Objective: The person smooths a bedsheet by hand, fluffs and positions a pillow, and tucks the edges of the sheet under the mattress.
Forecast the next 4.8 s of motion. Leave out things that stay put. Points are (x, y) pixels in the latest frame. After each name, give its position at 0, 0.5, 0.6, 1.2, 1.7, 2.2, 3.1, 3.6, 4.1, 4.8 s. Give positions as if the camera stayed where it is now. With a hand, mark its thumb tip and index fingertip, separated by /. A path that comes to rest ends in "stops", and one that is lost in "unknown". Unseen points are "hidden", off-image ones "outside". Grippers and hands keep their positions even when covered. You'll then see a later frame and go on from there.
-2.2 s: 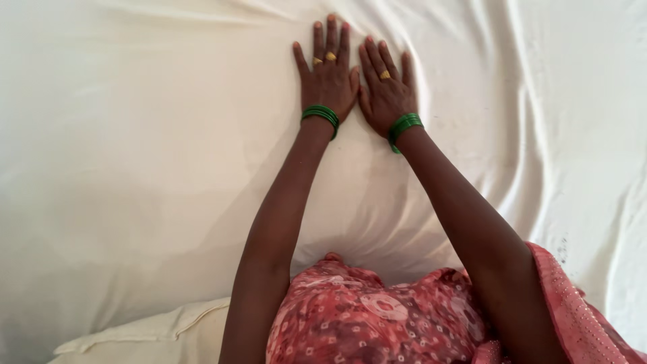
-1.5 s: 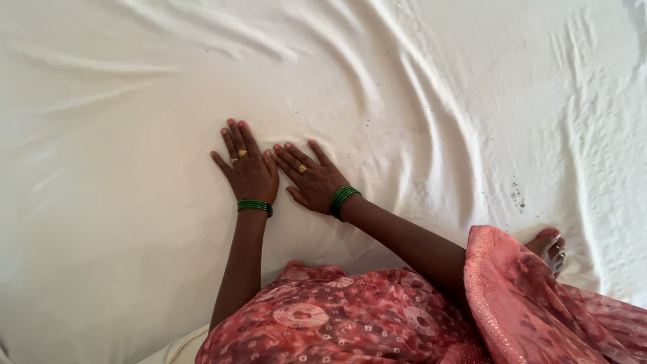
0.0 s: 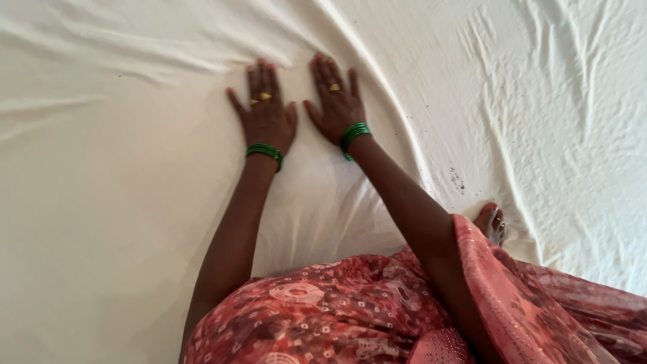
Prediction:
white bedsheet: (303, 142) (295, 155) (328, 144) (323, 159) (354, 119) (347, 134) (403, 114) (414, 102) (396, 126) (383, 132)
left hand: (292, 105)/(268, 65) (253, 103)/(221, 63) (210, 100)/(164, 68) (309, 101)/(293, 60) (365, 182)/(366, 142) (396, 161)/(400, 123) (397, 189)/(410, 155) (421, 227)/(444, 215) (424, 204)/(448, 193) (433, 190)/(451, 166)
right hand: (306, 102)/(316, 60) (282, 122)/(298, 76) (240, 139)/(243, 93) (317, 114)/(327, 75) (367, 193)/(370, 156) (394, 176)/(404, 136) (435, 204)/(413, 170) (520, 258)/(495, 222) (466, 210)/(442, 187) (466, 198)/(448, 167)

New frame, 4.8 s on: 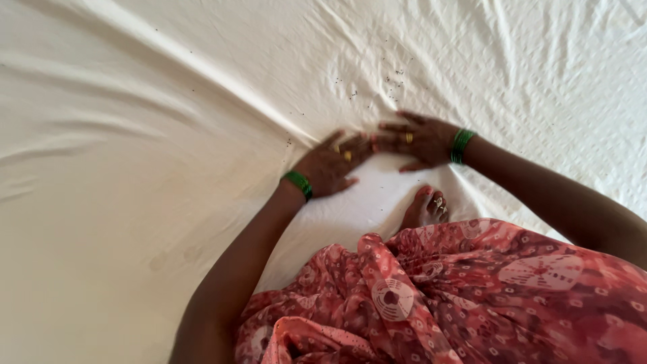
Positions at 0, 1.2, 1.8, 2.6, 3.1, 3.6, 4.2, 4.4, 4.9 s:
white bedsheet: (288, 136) (219, 135) (243, 141) (255, 143) (200, 151) (277, 128) (223, 129) (281, 113) (224, 107)
left hand: (358, 181)/(373, 148) (290, 156)/(259, 116) (333, 121)/(303, 80) (222, 129)/(177, 104) (256, 65)/(200, 36) (248, 107)/(199, 80) (287, 75)/(269, 25) (257, 92)/(217, 57) (294, 51)/outside
right hand: (400, 176)/(372, 149) (340, 104)/(329, 50) (331, 127)/(312, 88) (301, 85)/(309, 77) (302, 179)/(291, 170) (325, 170)/(300, 128) (312, 82)/(305, 25) (318, 141)/(292, 98) (315, 110)/(307, 58)

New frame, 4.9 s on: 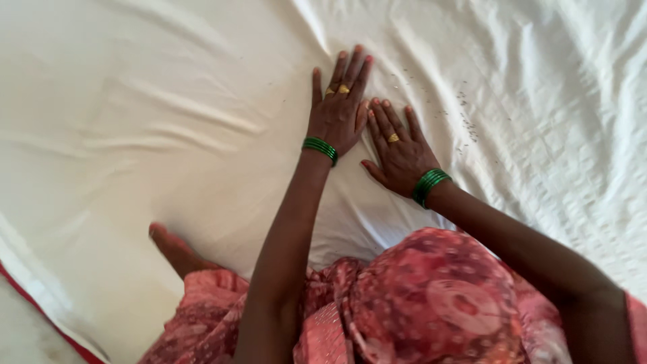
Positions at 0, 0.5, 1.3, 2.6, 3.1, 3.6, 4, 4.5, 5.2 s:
white bedsheet: (283, 147) (286, 123) (252, 86) (191, 134) (152, 157) (163, 128) (170, 156) (164, 131) (138, 153)
left hand: (360, 101)/(353, 56) (249, 120)/(208, 110) (225, 111)/(223, 74) (178, 134)/(138, 107) (142, 144)/(103, 128) (172, 117)/(158, 78) (167, 124)/(168, 88) (124, 79)/(105, 42) (130, 171)/(115, 139)
right hand: (364, 163)/(369, 114) (290, 189)/(274, 151) (266, 191)/(239, 153) (219, 136)/(202, 98) (156, 142)/(137, 111) (195, 71)/(177, 29) (178, 110)/(155, 71) (158, 51)/(133, 6) (157, 159)/(135, 137)

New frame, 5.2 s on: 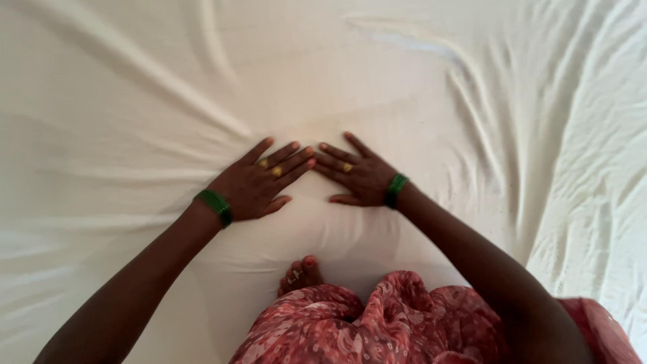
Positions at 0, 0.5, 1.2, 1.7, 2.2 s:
white bedsheet: (318, 187) (271, 142) (268, 146) (259, 125) (260, 123)
left hand: (289, 200)/(308, 161) (265, 78)/(274, 24) (251, 130)/(252, 74) (231, 2)/outside outside
right hand: (328, 201)/(311, 162) (303, 81)/(282, 28) (275, 113)/(262, 52) outside outside

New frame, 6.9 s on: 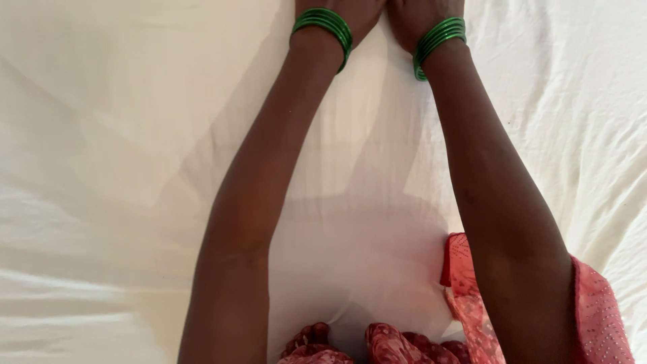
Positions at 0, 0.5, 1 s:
white bedsheet: hidden (350, 180) (380, 191)

